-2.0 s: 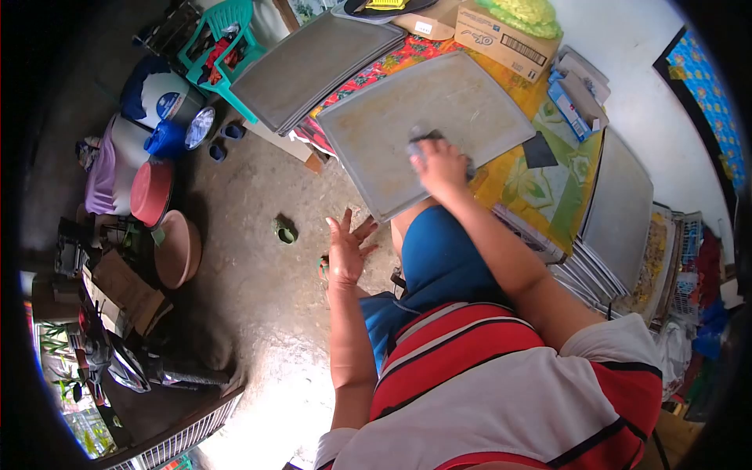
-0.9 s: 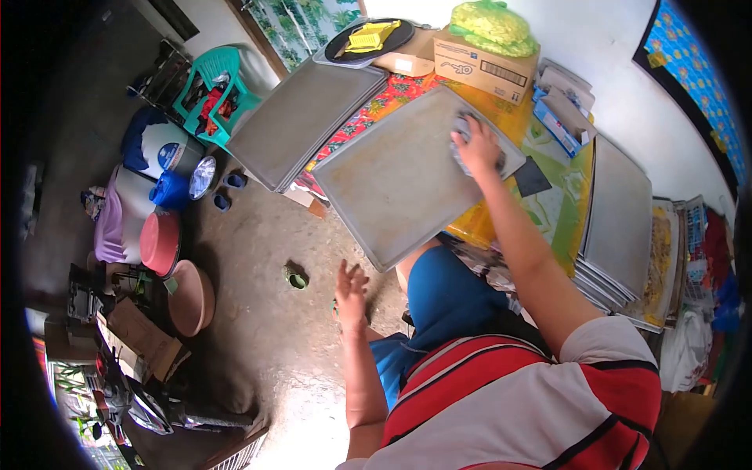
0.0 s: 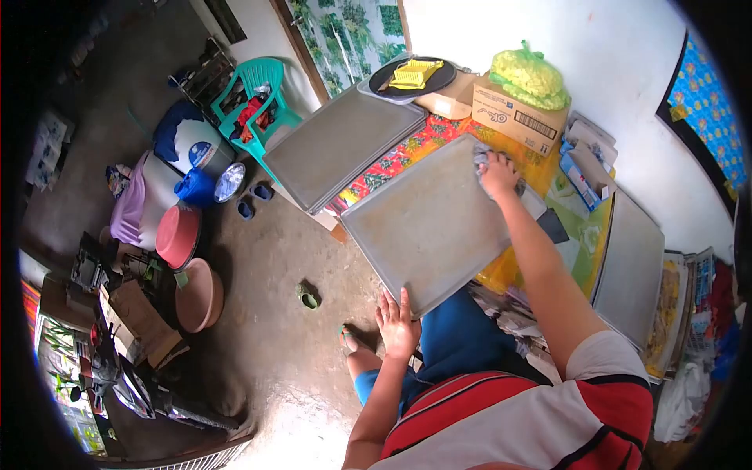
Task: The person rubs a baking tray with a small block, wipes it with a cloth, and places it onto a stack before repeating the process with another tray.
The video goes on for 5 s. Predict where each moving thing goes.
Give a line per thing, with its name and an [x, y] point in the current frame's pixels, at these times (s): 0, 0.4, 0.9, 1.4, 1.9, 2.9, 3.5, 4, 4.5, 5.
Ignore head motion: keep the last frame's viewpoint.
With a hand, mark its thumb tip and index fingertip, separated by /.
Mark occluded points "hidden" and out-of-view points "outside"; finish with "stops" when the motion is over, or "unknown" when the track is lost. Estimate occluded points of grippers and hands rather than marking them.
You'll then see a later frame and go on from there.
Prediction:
metal baking tray: [437, 223] [441, 219] [441, 222] [434, 221] [408, 168] [400, 144] [393, 148] [397, 167] [382, 163] [377, 162]
gray cloth: [482, 159] [407, 176] [417, 241] [526, 209] [477, 174] [408, 187] [394, 225] [452, 115] [463, 139] [413, 211]
left hand: [415, 314]/[402, 289] [411, 317]/[400, 287] [410, 315]/[395, 288] [440, 286]/[449, 264] [355, 160]/[352, 150] [363, 108]/[336, 123] [352, 115]/[325, 134] [364, 134]/[334, 150] [328, 148]/[306, 162] [310, 152]/[291, 176]
right hand: [482, 167]/[490, 155] [394, 194]/[396, 185] [420, 226]/[416, 221] [549, 201]/[543, 191] [486, 183]/[512, 161] [422, 178]/[431, 180] [400, 213]/[407, 197] [457, 108]/[466, 88] [480, 122]/[496, 113] [429, 193]/[444, 189]

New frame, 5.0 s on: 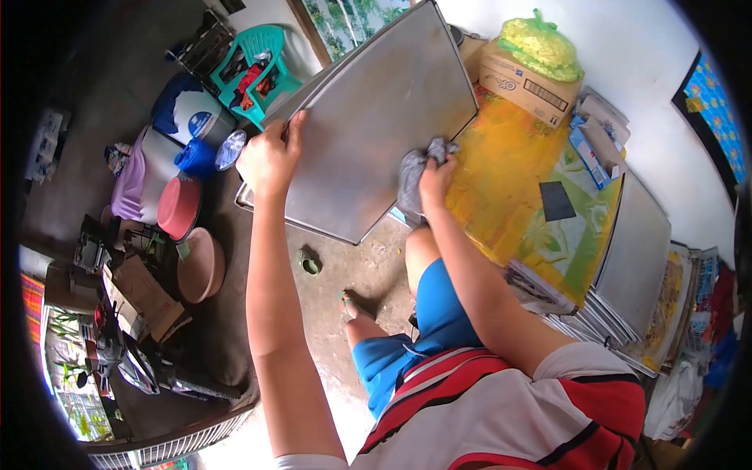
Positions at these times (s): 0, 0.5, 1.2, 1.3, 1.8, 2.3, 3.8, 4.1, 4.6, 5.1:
metal baking tray: [376, 123] [370, 144] [384, 146] [383, 147] [406, 141] [402, 146] [387, 151] [389, 150] [410, 143] [404, 151]
gray cloth: [415, 176] [355, 295] [478, 93] [454, 74] [336, 177] [349, 232] [417, 200] [355, 300] [330, 250] [490, 171]
left hand: [303, 114]/[283, 139] [305, 125]/[286, 147] [332, 105]/[308, 130] [348, 98]/[320, 122] [346, 107]/[340, 107] [360, 108]/[350, 108] [326, 126]/[303, 147] [335, 124]/[308, 142] [348, 135]/[319, 150] [385, 169]/[360, 184]
right hand: [432, 158]/[448, 154] [356, 268]/[356, 262] [474, 84]/[491, 86] [433, 81]/[465, 70] [313, 221]/[300, 205] [355, 260]/[331, 256] [422, 186]/[435, 178] [349, 291]/[349, 287] [344, 258]/[331, 252] [530, 158]/[510, 144]

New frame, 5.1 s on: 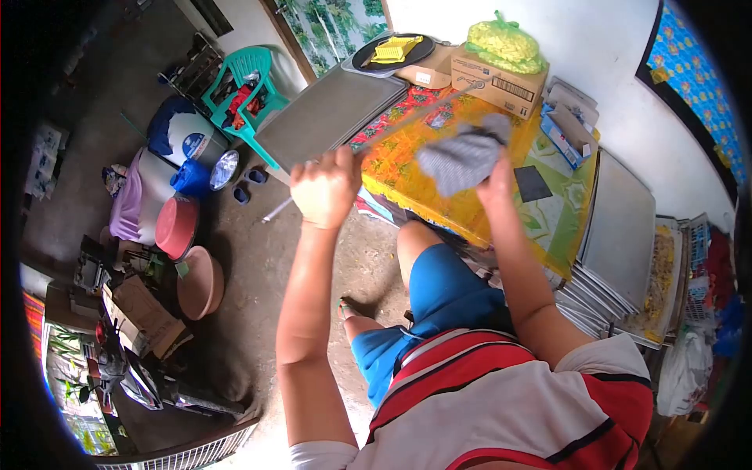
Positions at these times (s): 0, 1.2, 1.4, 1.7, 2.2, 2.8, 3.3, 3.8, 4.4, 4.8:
metal baking tray: [378, 139] [397, 205] [396, 204] [400, 202] [383, 202] [312, 160] [325, 120] [330, 115] stops
gray cloth: [461, 157] [461, 184] [451, 175] [372, 184] [371, 227] [406, 212] [422, 223] [418, 208] [419, 142] [438, 150]
left hand: [363, 153]/[343, 166] [345, 250]/[337, 249] [343, 247]/[339, 244] [340, 246]/[336, 242] [320, 260]/[321, 253] [259, 208]/[261, 206] [280, 159]/[278, 157] [292, 178]/[286, 176] [439, 168]/[415, 145] [544, 204]/[538, 183]
right hand: [496, 142]/[477, 132] [448, 166]/[458, 145] [437, 151]/[447, 134] [358, 177]/[358, 160] [361, 196]/[359, 183] [400, 184]/[398, 177] [416, 188]/[413, 186] [414, 175]/[413, 175] [439, 127]/[443, 123] [602, 219]/[615, 215]

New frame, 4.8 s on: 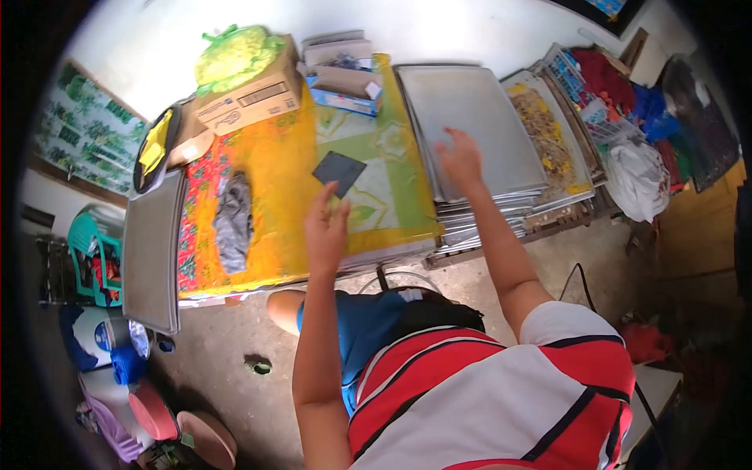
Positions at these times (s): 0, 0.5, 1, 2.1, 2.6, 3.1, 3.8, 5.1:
metal baking tray: [470, 127] [464, 132] [464, 134] [479, 122] [456, 105] [271, 240] [247, 274] [251, 279]
small dark scraper block: [338, 172] [338, 172] [338, 172] [338, 172] [338, 172] [338, 172] [330, 171] [215, 211]
left hand: [348, 202]/[330, 183] [458, 189]/[436, 186] [445, 200]/[436, 196] [418, 196]/[411, 190] [392, 271]/[390, 208] [252, 364]/[252, 341] [235, 370]/[238, 349] [263, 366]/[248, 363]
right hand: [436, 145]/[448, 128] [512, 158]/[539, 152] [516, 153]/[535, 152] [564, 133]/[567, 142] [551, 137]/[536, 140] [341, 207]/[339, 216] [327, 183]/[342, 157] [206, 222]/[209, 198]

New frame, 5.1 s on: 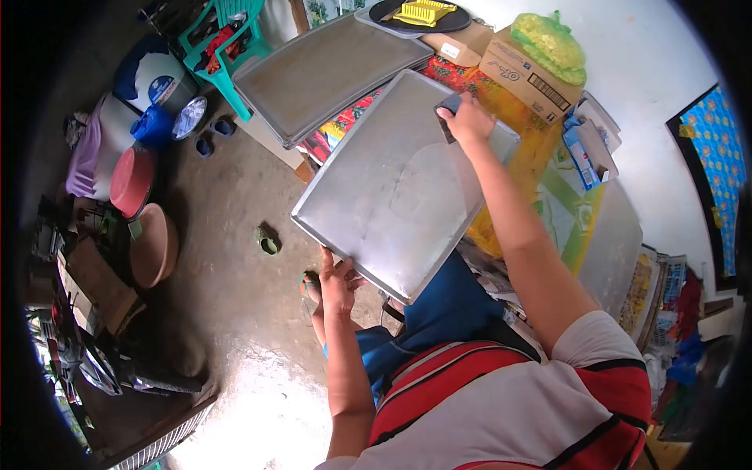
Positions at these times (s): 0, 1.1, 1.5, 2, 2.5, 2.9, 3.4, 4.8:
metal baking tray: [402, 186] [399, 186] [404, 188] [410, 182] [411, 182] [415, 179] [412, 183] [420, 174]
small dark scraper block: [448, 113] [441, 80] [383, 115] [295, 212] [263, 237] [292, 211] [514, 128] [374, 188]
left hand: [347, 262]/[325, 244] [345, 257]/[323, 238] [343, 257]/[324, 237] [354, 258]/[332, 239] [363, 259]/[342, 238] [364, 261]/[345, 240] [377, 282]/[349, 260] [377, 267]/[368, 248]
right hand: [439, 111]/[460, 101] [433, 80]/[456, 68] [377, 122]/[394, 102] [295, 217]/[300, 195] [298, 228]/[277, 228] [309, 206]/[305, 198] [510, 126]/[530, 114] [383, 194]/[385, 162]

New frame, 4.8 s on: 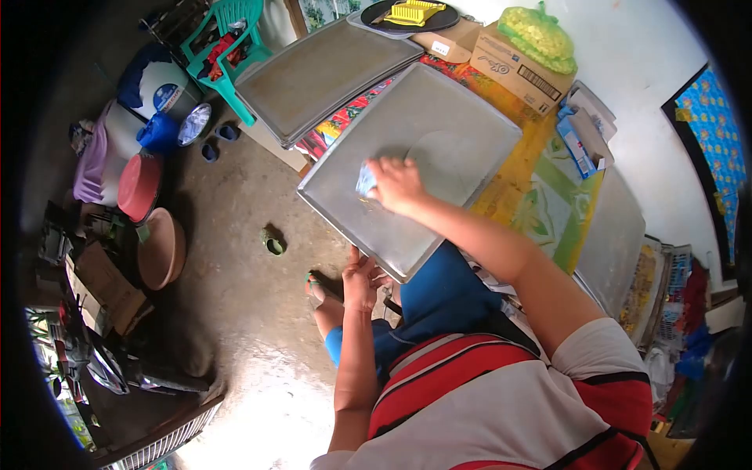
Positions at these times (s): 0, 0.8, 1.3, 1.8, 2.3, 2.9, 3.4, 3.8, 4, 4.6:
small dark scraper block: [367, 181] [377, 161] [464, 161] [437, 178] [463, 154] [491, 147] [424, 195] [500, 127] [460, 130] [397, 160]
left hand: [372, 258]/[364, 240] [364, 258]/[354, 240] [391, 274]/[375, 252] [388, 271]/[380, 253] [383, 272]/[377, 253] [382, 270]/[378, 253] [384, 271]/[380, 252] [382, 271]/[358, 253] stops
right hand: [376, 187]/[377, 157] [374, 174]/[389, 144] [456, 178]/[477, 146] [435, 198]/[457, 161] [454, 171]/[477, 144] [482, 158]/[504, 134] [422, 216]/[435, 173] [492, 134]/[515, 119] [459, 146]/[476, 117] [404, 177]/[409, 144]

